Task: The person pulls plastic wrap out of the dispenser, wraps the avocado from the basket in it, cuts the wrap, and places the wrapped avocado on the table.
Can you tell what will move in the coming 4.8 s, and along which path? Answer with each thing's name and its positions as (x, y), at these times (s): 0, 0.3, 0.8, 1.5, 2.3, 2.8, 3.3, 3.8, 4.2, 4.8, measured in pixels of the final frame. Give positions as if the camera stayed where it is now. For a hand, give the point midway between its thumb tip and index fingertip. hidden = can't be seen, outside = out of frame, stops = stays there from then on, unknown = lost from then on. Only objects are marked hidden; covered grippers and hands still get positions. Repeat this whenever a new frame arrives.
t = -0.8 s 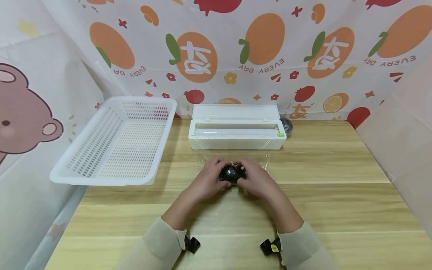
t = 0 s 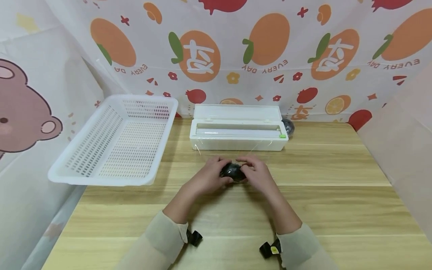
dark avocado: (233, 173) (232, 171) (232, 170) (234, 166) (234, 162) (235, 160) (234, 158) stops
left hand: (221, 171) (221, 170) (221, 169) (223, 165) (222, 164) (222, 159) (219, 156) (220, 158) (221, 157) (221, 152)
right hand: (228, 163) (226, 166) (224, 164) (224, 166) (222, 163) (223, 158) (224, 159) (225, 158) (225, 156) (232, 147)

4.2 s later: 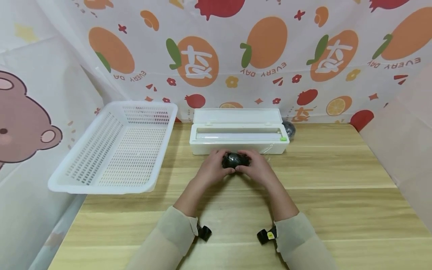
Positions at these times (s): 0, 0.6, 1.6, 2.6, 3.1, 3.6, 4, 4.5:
clear plastic wrap sheet: (236, 154) (236, 153) (233, 155) (235, 154) (239, 154) (240, 156) (243, 157) (247, 158)
left hand: (221, 162) (221, 156) (208, 150) (217, 155) (227, 157) stops
right hand: (226, 160) (232, 151) (230, 159) (232, 156) (231, 156) (238, 152) (242, 151) (265, 137)

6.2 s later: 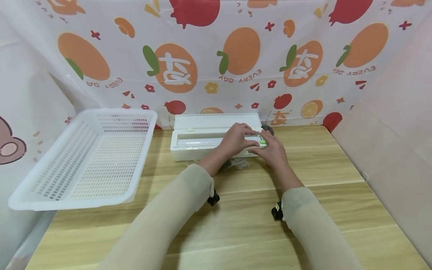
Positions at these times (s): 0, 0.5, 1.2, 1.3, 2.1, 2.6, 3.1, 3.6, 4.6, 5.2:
green slide cutter: (263, 143) (263, 142) (264, 143) (264, 143) hidden hidden hidden (246, 142) (225, 142) hidden
left hand: (247, 139) (252, 143) (252, 144) (252, 144) (246, 143) (245, 144) (242, 143) (235, 143) (214, 145) (216, 144)

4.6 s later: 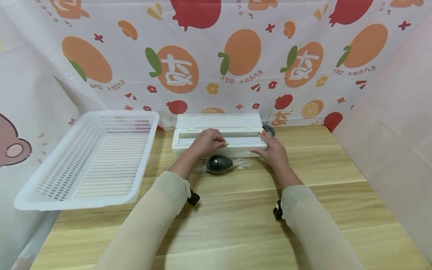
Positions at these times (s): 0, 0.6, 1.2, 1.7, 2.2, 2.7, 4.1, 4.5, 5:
green slide cutter: (226, 143) hidden hidden hidden hidden hidden (177, 144) stops
left hand: (216, 145) (218, 144) (215, 145) (208, 145) (193, 146) (185, 145) (166, 144) stops

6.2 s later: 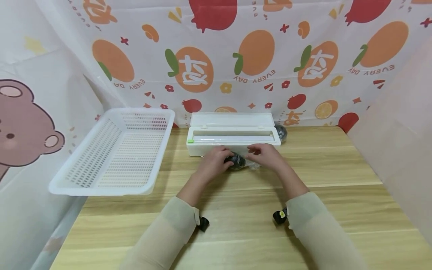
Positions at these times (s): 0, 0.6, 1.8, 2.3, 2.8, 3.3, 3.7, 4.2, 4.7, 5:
clear plastic wrap sheet: (238, 161) (234, 160) (231, 160) (230, 160) (231, 161) (231, 163) stops
left hand: (222, 160) (221, 159) (220, 160) (218, 163) (218, 165) (215, 165) (215, 165) (208, 162) (217, 162) (220, 157)
right hand: (234, 152) (226, 159) (224, 165) (225, 160) (224, 162) (224, 161) (224, 161) stops

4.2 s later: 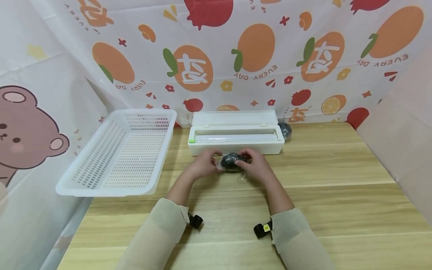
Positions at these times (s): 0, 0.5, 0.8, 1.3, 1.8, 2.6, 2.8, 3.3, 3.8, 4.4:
dark avocado: (232, 161) (233, 161) (234, 162) (233, 161) (232, 161) (225, 161) (224, 162) (224, 168) (228, 162) (224, 159)
clear plastic wrap sheet: (232, 163) (233, 163) (234, 163) (233, 161) (232, 161) (225, 161) (224, 162) (224, 167) (228, 162) (225, 156)
left hand: (209, 162) (218, 161) (222, 157) (221, 162) (217, 163) (213, 165) (212, 162) (214, 161) (215, 156) (214, 152)
right hand: (225, 159) (225, 159) (224, 158) (225, 156) (224, 155) (215, 157) (213, 158) (218, 160) (220, 149) (220, 149)

